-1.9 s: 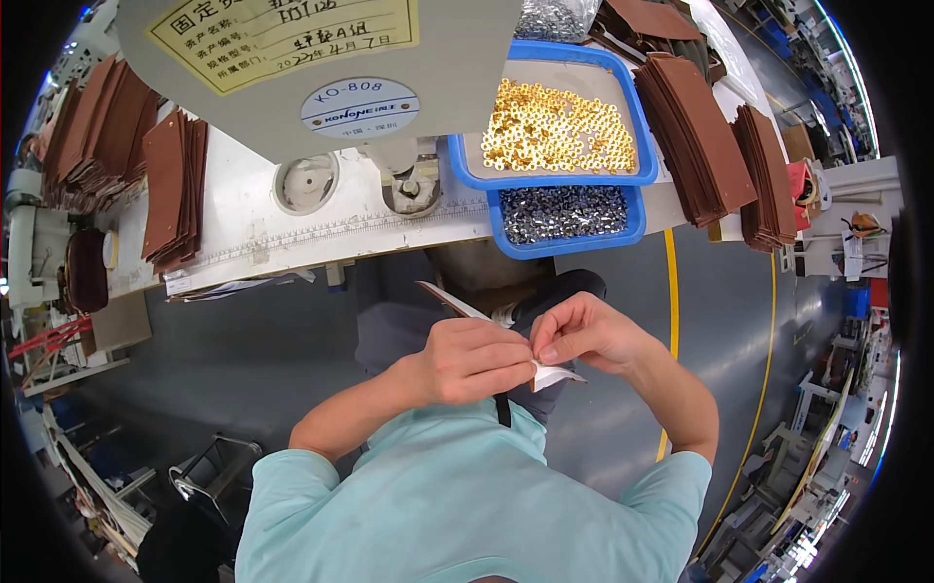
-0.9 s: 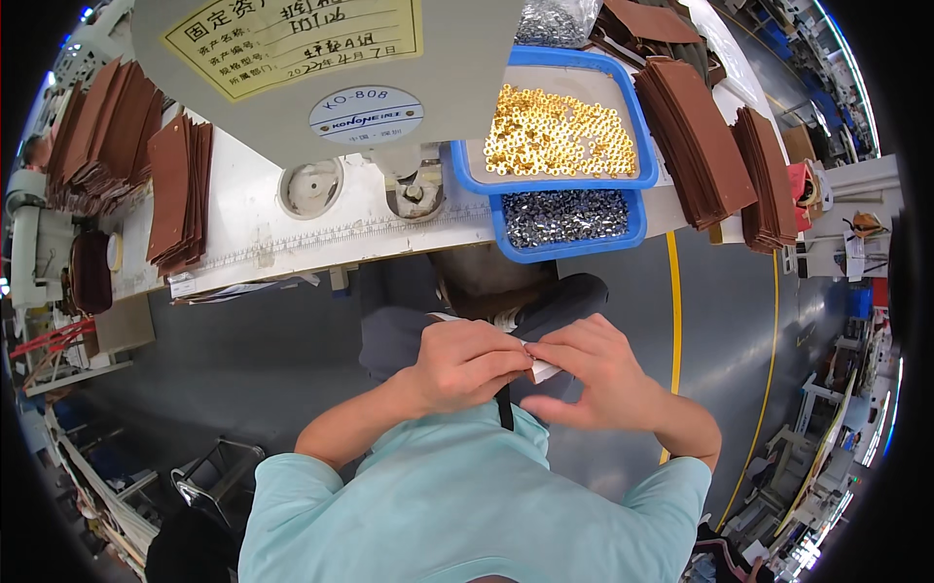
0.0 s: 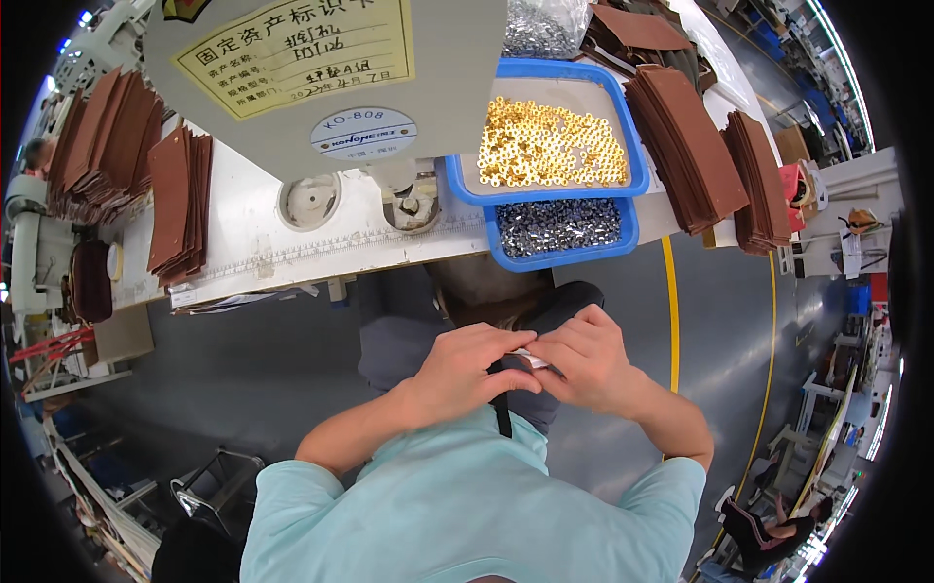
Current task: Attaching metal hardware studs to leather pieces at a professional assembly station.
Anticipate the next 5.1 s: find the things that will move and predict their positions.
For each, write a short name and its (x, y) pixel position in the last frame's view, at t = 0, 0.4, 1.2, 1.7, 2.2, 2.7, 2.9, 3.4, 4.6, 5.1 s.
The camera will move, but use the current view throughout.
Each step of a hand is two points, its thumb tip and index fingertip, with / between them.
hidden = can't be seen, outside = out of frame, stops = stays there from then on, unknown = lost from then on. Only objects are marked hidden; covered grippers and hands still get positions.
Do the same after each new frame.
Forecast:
brown leather panel with white backing: (518, 357) (505, 350) (492, 335) (503, 344) (499, 357) (501, 338) (500, 333) (515, 313) (491, 337) (506, 341)
left hand: (531, 375)/(529, 330) (520, 370)/(530, 328) (486, 325)/(486, 309) (479, 327)/(499, 298) (501, 327)/(519, 319) (507, 347)/(516, 321) (502, 340)/(508, 318) (495, 346)/(502, 343) (497, 366)/(499, 364) (498, 363)/(502, 360)
right hand: (535, 363)/(535, 347) (522, 374)/(524, 341) (569, 158)/(578, 161) (591, 205)/(594, 197) (523, 332)/(526, 321) (518, 333)/(528, 320) (526, 310)/(530, 301) (571, 224)/(567, 214) (516, 366)/(512, 362) (510, 377)/(512, 352)

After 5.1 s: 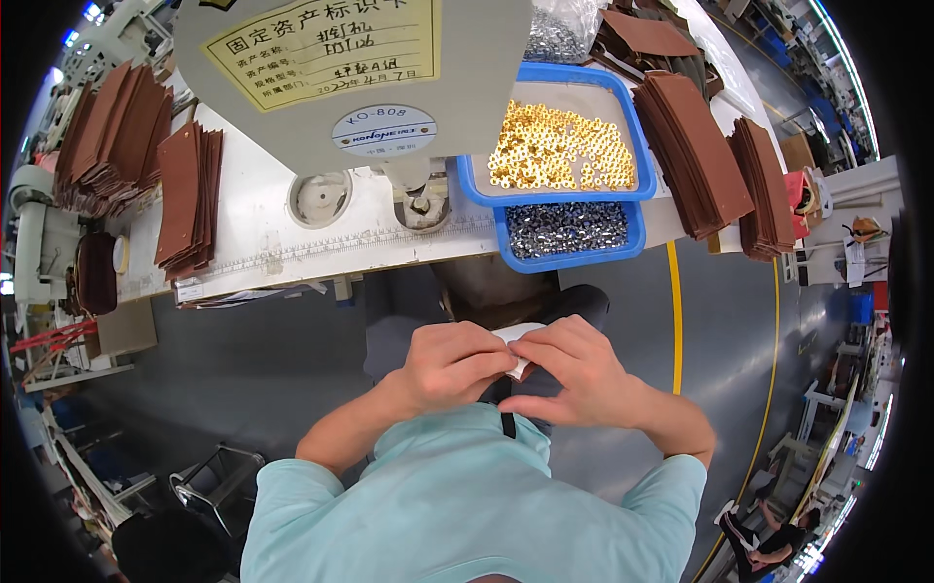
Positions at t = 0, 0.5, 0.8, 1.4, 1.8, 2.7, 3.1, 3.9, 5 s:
brown leather panel with white backing: (514, 341) (512, 355) (504, 359) (495, 341) (536, 317) (538, 328) (517, 374) (521, 343) (533, 340)
left hand: (505, 363)/(509, 360) (518, 369)/(524, 339) (522, 383)/(521, 332) (483, 335)/(492, 309) (435, 340)/(422, 283) (487, 377)/(487, 329) (511, 348)/(523, 356) (519, 323)/(535, 295) (520, 326)/(518, 305)
right hand: (517, 377)/(519, 352) (520, 366)/(523, 350) (520, 359)/(519, 347) (571, 213)/(573, 191) (589, 166)/(589, 163) (598, 234)/(601, 232) (553, 285)/(557, 279) (539, 315)/(544, 302) (532, 228)/(532, 220)

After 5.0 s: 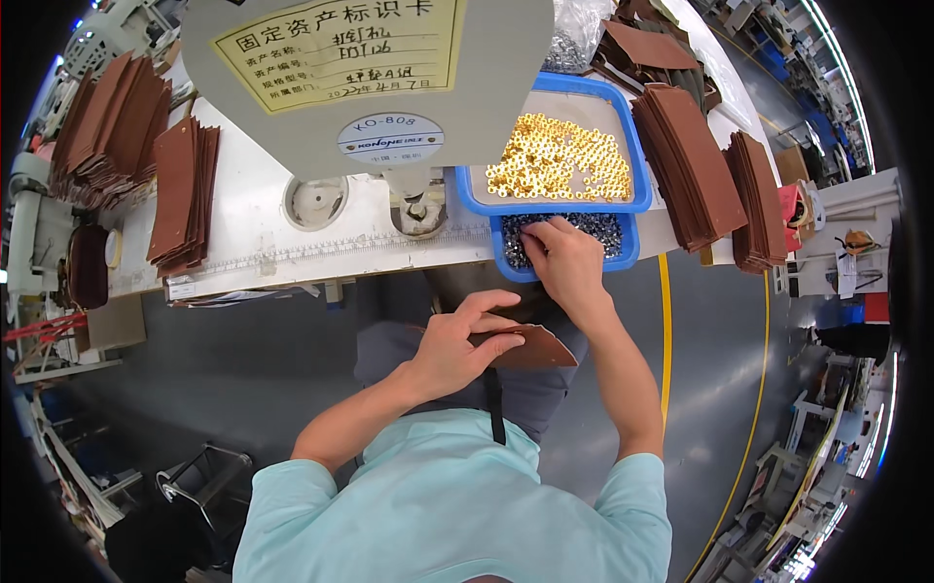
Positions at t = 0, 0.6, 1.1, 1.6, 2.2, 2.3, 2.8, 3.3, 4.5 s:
brown leather panel with white backing: (525, 348) (483, 344) (501, 363) (520, 373) (525, 366) (520, 355) (521, 358) (506, 332) (494, 368)
left hand: (513, 334)/(511, 313) (516, 374)/(516, 372) (507, 378)/(512, 372) (515, 377)/(512, 365) (512, 375)/(520, 361) (520, 373)/(527, 346) (526, 377)/(527, 349) (487, 343)/(504, 313) (500, 330)/(516, 328)
right hand: (527, 237)/(528, 229) (536, 367)/(529, 357) (533, 371)/(526, 365) (535, 385)/(528, 364) (529, 376)/(527, 356) (530, 364)/(528, 350) (533, 359)/(530, 349) (595, 188)/(597, 180) (518, 338)/(519, 327)

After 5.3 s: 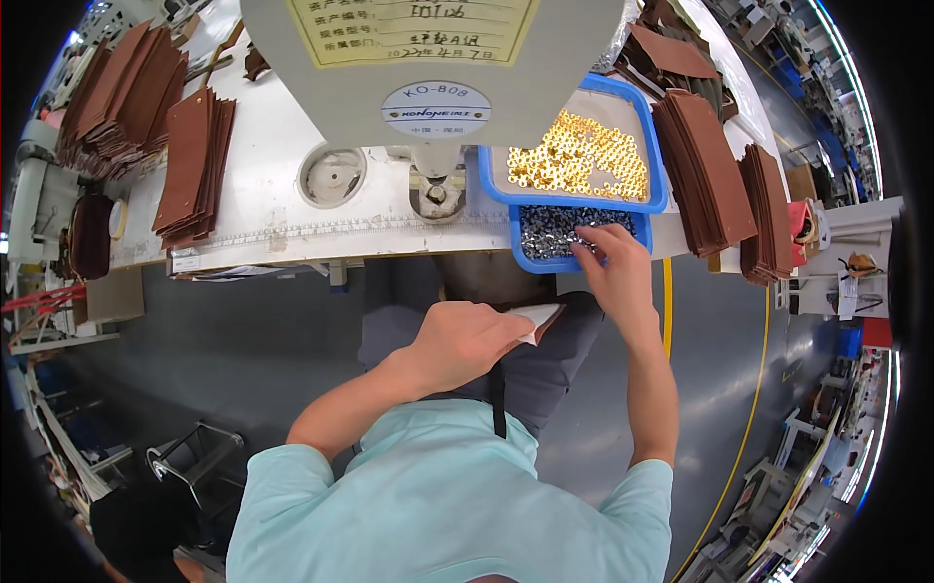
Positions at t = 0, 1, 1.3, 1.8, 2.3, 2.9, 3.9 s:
brown leather panel with white backing: (525, 321) (531, 327) (530, 354) (528, 363) (525, 355) (525, 336) (392, 325)
left hand: (512, 339)/(526, 327) (510, 362)/(522, 360) (508, 358)/(522, 355) (514, 362)/(518, 357) (510, 358)/(519, 347) (522, 366)/(530, 329) (393, 363)/(390, 299)
right hand: (579, 248)/(579, 236) (546, 339)/(541, 327) (540, 348)/(534, 337) (538, 354)/(527, 347) (531, 371)/(531, 345) (533, 348)/(540, 350) (517, 331)/(514, 324)

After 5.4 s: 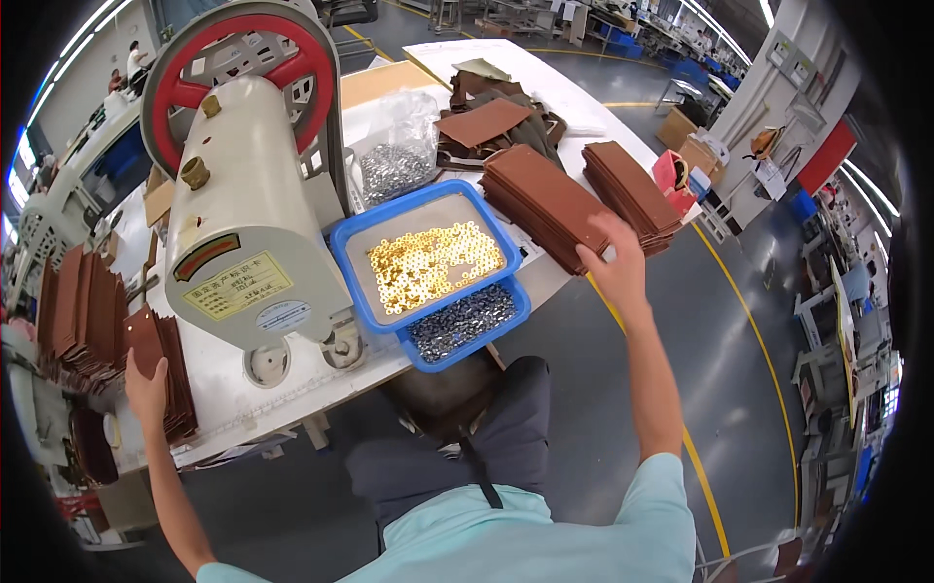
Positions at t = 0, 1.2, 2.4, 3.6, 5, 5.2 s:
brown leather panel with white backing: (146, 354) (144, 374) stops
brown leather panel with white backing: (555, 194) (551, 185) (423, 431) (429, 449) (458, 440) (462, 439)
left hand: (162, 371)/(133, 357) (441, 443)/(434, 432) (396, 405)/(402, 393) (412, 413)/(426, 397) (450, 410)/(447, 397) (456, 413)/(459, 410)
right hand: (571, 253)/(585, 225) (587, 199)/(597, 179) (451, 263)/(450, 257) (437, 412)/(428, 404) (446, 338)/(448, 331) (442, 338)/(442, 330)

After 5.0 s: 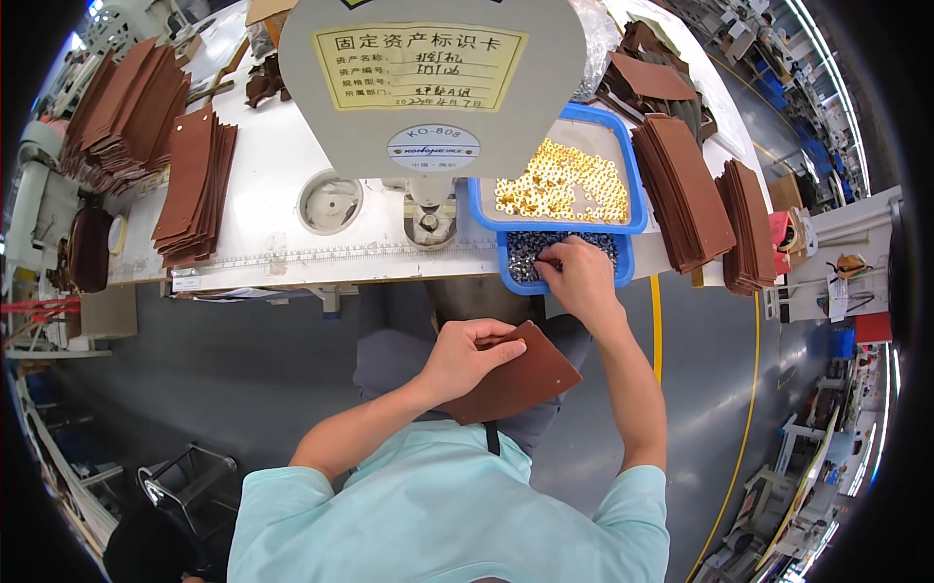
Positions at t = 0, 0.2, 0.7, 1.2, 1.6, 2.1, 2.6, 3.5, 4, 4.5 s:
brown leather panel with white backing: (514, 377) (518, 378) (523, 377) (473, 354) (460, 344) (453, 348) (514, 389) (494, 363) (481, 344) (500, 357)
left hand: (521, 342)/(521, 327) (524, 349)/(524, 345) (510, 360)/(518, 344) (499, 390)/(507, 387) (497, 389)/(504, 386) (496, 387)/(503, 384) (507, 393)/(513, 382) (508, 385)/(514, 338) (471, 355)/(484, 331) (475, 327)/(489, 318)
right hand: (541, 266)/(546, 260) (537, 264)/(541, 255) (539, 303)/(538, 293) (525, 388)/(518, 386) (519, 391)/(513, 386) (519, 390)/(512, 380) (508, 406)/(516, 381) (497, 379)/(496, 356) (582, 197)/(584, 191) (577, 221)/(576, 213)

